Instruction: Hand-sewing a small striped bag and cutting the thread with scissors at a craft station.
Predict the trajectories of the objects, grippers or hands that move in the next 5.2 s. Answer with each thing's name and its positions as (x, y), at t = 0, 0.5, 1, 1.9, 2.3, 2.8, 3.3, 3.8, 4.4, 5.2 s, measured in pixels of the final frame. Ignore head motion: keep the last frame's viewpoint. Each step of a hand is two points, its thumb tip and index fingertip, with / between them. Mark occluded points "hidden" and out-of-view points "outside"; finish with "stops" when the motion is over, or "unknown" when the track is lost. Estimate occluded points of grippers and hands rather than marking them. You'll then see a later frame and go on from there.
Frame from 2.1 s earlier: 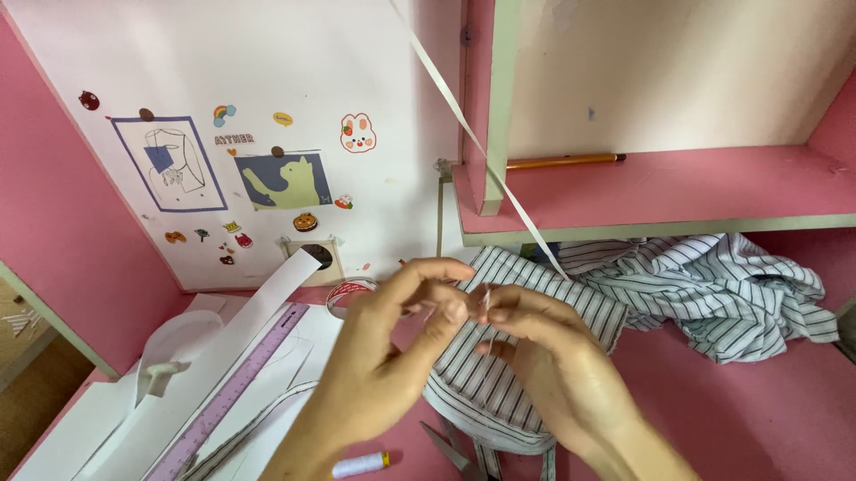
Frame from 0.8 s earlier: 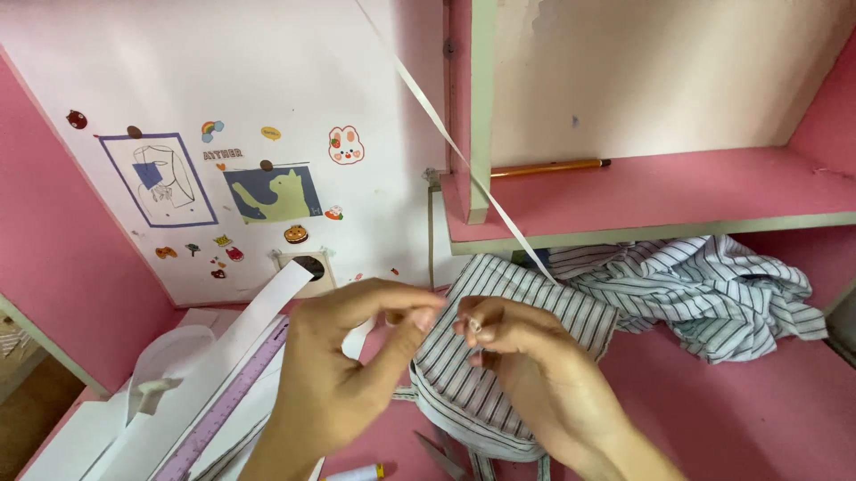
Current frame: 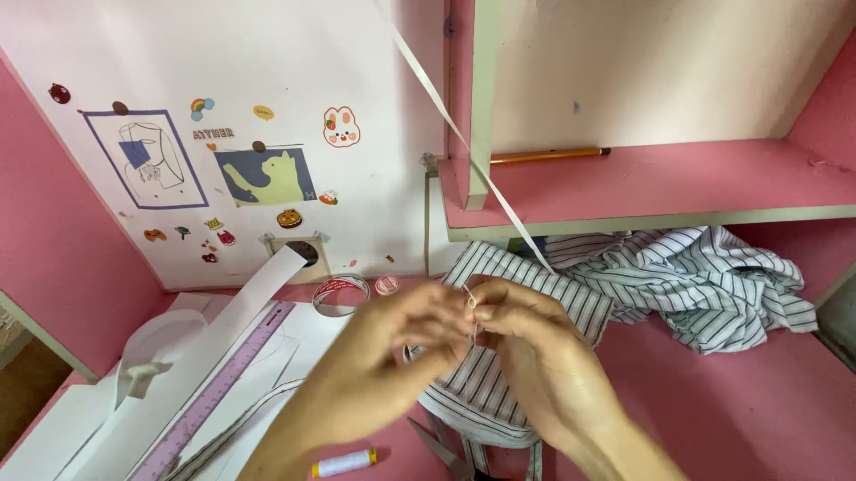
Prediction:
white sewing thread with needle: (472, 307) (482, 307) (477, 308) (460, 291) (451, 299) (452, 300) (456, 300) (458, 294) (455, 304) (462, 305)
left hand: (471, 357)/(475, 329) (498, 340)/(501, 360) (494, 342)/(494, 375) (447, 295)/(455, 292) (432, 288)/(440, 299) (444, 304)/(451, 293) (445, 291)/(438, 305) (444, 295)/(452, 293) (441, 297)/(444, 305) (471, 321)/(478, 318)
right hand: (485, 316)/(470, 316) (483, 305)/(476, 306) (482, 300)/(471, 301) (464, 304)/(449, 291) (460, 312)/(442, 298) (462, 311)/(446, 298) (466, 310)/(453, 294) (463, 310)/(451, 296) (464, 316)/(454, 304) (468, 310)/(459, 304)

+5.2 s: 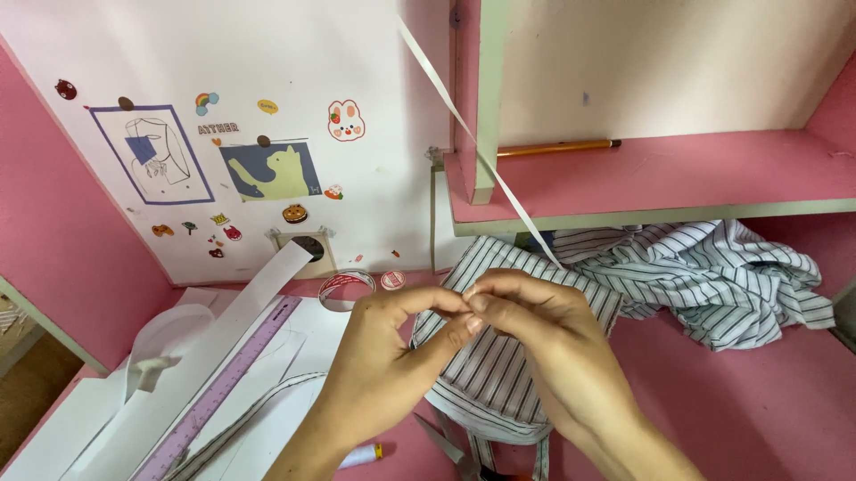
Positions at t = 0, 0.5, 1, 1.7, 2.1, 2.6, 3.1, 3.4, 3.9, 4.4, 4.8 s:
white sewing thread with needle: (469, 302) (476, 306) (478, 310) (458, 299) (456, 311) (463, 318) (462, 316) (457, 314) (453, 313) (460, 323) (414, 315)
left hand: (478, 318)/(485, 315) (484, 322)/(487, 333) (484, 330)/(483, 343) (469, 330)/(475, 270) (460, 322)/(463, 312) (452, 319)/(456, 331) (444, 326)/(456, 339) (436, 322)/(447, 328) (439, 325)/(446, 327) (447, 327)/(466, 333) (401, 322)/(422, 314)
right hand: (475, 307)/(466, 301) (477, 303)/(467, 301) (482, 300)/(474, 295) (466, 307)/(453, 304) (461, 317)/(459, 319) (511, 275)/(505, 261) (482, 316)/(473, 300) (484, 291)/(477, 274) (474, 319)/(467, 314) (475, 336)/(465, 324) outside

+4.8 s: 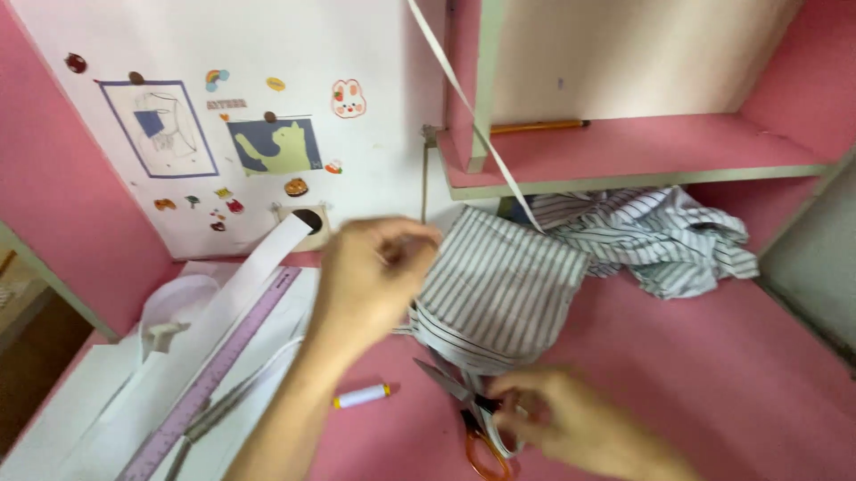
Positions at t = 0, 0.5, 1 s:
white sewing thread with needle: (439, 243) (418, 212) (533, 291)
orange-handled scissors: (469, 400) (486, 410) (628, 383)
left hand: (429, 249)/(445, 243) (401, 209)/(412, 209) (510, 289)/(520, 295)
right hand: (491, 419)/(483, 404) (504, 452)/(491, 400) (622, 454)/(634, 382)

